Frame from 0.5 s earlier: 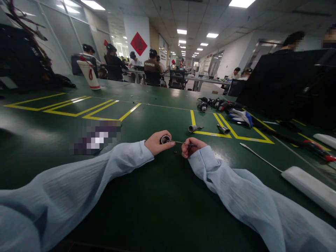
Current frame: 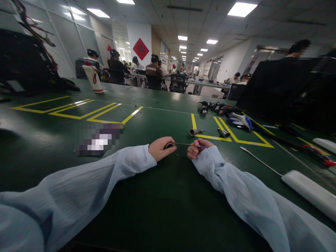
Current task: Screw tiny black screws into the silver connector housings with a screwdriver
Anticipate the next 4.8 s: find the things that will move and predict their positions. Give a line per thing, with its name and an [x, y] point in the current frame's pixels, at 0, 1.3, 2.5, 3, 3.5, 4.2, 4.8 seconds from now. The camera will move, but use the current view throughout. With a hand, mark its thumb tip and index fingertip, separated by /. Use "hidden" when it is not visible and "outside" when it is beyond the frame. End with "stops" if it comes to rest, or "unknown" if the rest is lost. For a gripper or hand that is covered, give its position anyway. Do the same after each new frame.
purple-handled screwdriver: [195, 146] [196, 145] [181, 159] [180, 164] [189, 167] [199, 164] [198, 164]
silver connector housing: [169, 146] [165, 148] [167, 165] [166, 164] [161, 149] [164, 154] [163, 157]
tiny black screw: hidden hidden hidden hidden hidden [175, 168] [174, 178]
left hand: [177, 148]/[174, 148] [172, 151]/[170, 150] [166, 170]/[172, 164] [165, 168]/[171, 163] [163, 151]/[164, 146] [166, 156]/[165, 149] [165, 161]/[166, 151]
right hand: [197, 139]/[199, 146] [197, 136]/[198, 143] [174, 162]/[173, 160] [176, 169]/[173, 166] [180, 167]/[175, 163] [188, 157]/[186, 167] [189, 154]/[188, 168]

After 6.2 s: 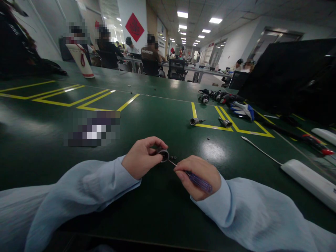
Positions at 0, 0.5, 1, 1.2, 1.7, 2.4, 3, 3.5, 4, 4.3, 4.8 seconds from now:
purple-handled screwdriver: [191, 176] [191, 177] [191, 177] [191, 178] [190, 179] [190, 180] [193, 161] [196, 160] [193, 159] [190, 163] [190, 171]
silver connector housing: [163, 155] [163, 156] [163, 156] [164, 157] [164, 158] [164, 158] [160, 148] [160, 146] [163, 148] [164, 151] [162, 154]
tiny black screw: [166, 160] [166, 160] [166, 160] [166, 160] [166, 160] [166, 160] [166, 160] [171, 174] [164, 149] hidden hidden
left hand: [165, 156]/[166, 149] [166, 157]/[167, 149] [166, 157]/[167, 149] [166, 158]/[167, 151] [166, 159]/[167, 151] [166, 159]/[167, 152] [164, 147]/[163, 141] [164, 148]/[164, 140] [165, 151]/[166, 142] [167, 152]/[168, 144] [166, 153]/[168, 147]
right hand: [180, 173]/[175, 174] [178, 174]/[174, 174] [179, 174]/[175, 173] [179, 175]/[175, 175] [178, 176]/[174, 177] [178, 177]/[173, 177] [182, 155]/[179, 162] [182, 154]/[183, 166] [185, 156]/[179, 158] [181, 161]/[175, 161] [179, 169]/[173, 168]

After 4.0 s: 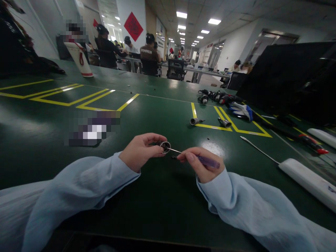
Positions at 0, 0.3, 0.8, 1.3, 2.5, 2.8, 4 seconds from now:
purple-handled screwdriver: [195, 157] [192, 162] [192, 169] [204, 165] [207, 150] [199, 164] [203, 171]
tiny black screw: [173, 157] [173, 157] [173, 157] [173, 157] [173, 154] [170, 151] hidden
right hand: [187, 155]/[181, 157] [183, 160]/[177, 159] [181, 167]/[175, 166] [192, 159]/[185, 164] [200, 144]/[196, 152] [190, 162]/[183, 165] [192, 169]/[185, 168]

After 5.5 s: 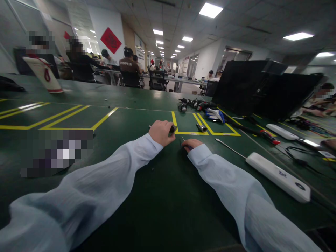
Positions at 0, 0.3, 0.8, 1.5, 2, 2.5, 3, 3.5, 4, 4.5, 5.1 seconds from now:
purple-handled screwdriver: [186, 146] [175, 156] [169, 158] [170, 159] [177, 156] [174, 157] [169, 166] [161, 181] [162, 181] [158, 184] [171, 161]
silver connector housing: [172, 130] [143, 153] [132, 160] [144, 175] [139, 158] [137, 157] [141, 161] [139, 164] [138, 165] [138, 165] [138, 162]
tiny black screw: hidden hidden hidden hidden [159, 175] [158, 176] [141, 162] hidden hidden hidden hidden
left hand: [172, 134]/[172, 128] [148, 155]/[148, 147] [141, 165]/[138, 155] [147, 183]/[151, 168] [145, 166]/[144, 157] [144, 163]/[148, 150] [144, 166]/[149, 152] [145, 166]/[147, 155] [145, 163]/[146, 156] [145, 163]/[146, 157] [145, 162]/[145, 154]
right hand: [186, 147]/[181, 146] [171, 157]/[166, 157] [161, 159]/[156, 156] [161, 159]/[158, 157] [168, 150]/[171, 161] [165, 152]/[168, 163] [158, 165]/[156, 169] [149, 181]/[146, 181] [148, 182]/[147, 183] [146, 183]/[143, 184] [159, 159]/[161, 166]

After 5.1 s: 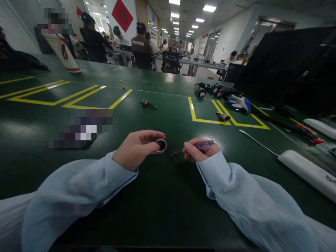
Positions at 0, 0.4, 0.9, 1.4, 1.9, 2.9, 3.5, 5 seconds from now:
purple-handled screwdriver: [195, 147] [197, 147] [195, 152] [189, 164] [209, 143] [193, 138] [201, 146] [197, 155]
tiny black screw: [171, 155] [179, 165] [164, 144] hidden hidden hidden hidden hidden
tiny black screw: [175, 153] [175, 153] [175, 153] [175, 153] [175, 153] [174, 154] [166, 145] hidden
left hand: [165, 146]/[165, 137] [164, 145]/[165, 134] [167, 146]/[166, 135] [167, 146]/[166, 140] [165, 145]/[164, 138] [166, 147]/[164, 136] [167, 147]/[165, 137] [170, 152]/[168, 141]
right hand: [183, 143]/[182, 152] [185, 142]/[188, 155] [184, 151]/[180, 155] [177, 162]/[174, 163] [195, 138]/[193, 147] [183, 133]/[185, 142] [192, 143]/[187, 147] [184, 153]/[181, 160]

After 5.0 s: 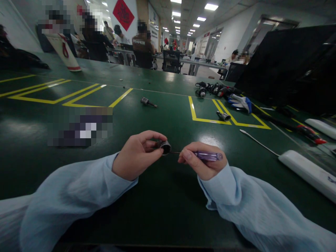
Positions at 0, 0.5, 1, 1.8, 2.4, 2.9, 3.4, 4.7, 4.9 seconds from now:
purple-handled screwdriver: [196, 155] [197, 155] [192, 157] [190, 162] [191, 163] [191, 167] [188, 167] [183, 119] [185, 119]
silver connector housing: [165, 148] [164, 149] [165, 148] [162, 149] [163, 149] [162, 149] [162, 149] [145, 104] [147, 104]
left hand: [170, 151]/[167, 140] [168, 152]/[166, 141] [168, 152]/[167, 140] [166, 148]/[166, 141] [165, 147]/[166, 142] [165, 148]/[167, 142] [166, 148]/[167, 142] [152, 106]/[139, 95] [155, 109]/[141, 98]
right hand: [183, 152]/[181, 159] [184, 153]/[180, 160] [181, 156]/[177, 160] [177, 161]/[172, 161] [177, 163]/[173, 162] [176, 164]/[172, 164] [175, 164]/[170, 163] [181, 121]/[182, 117] [179, 122]/[182, 117]

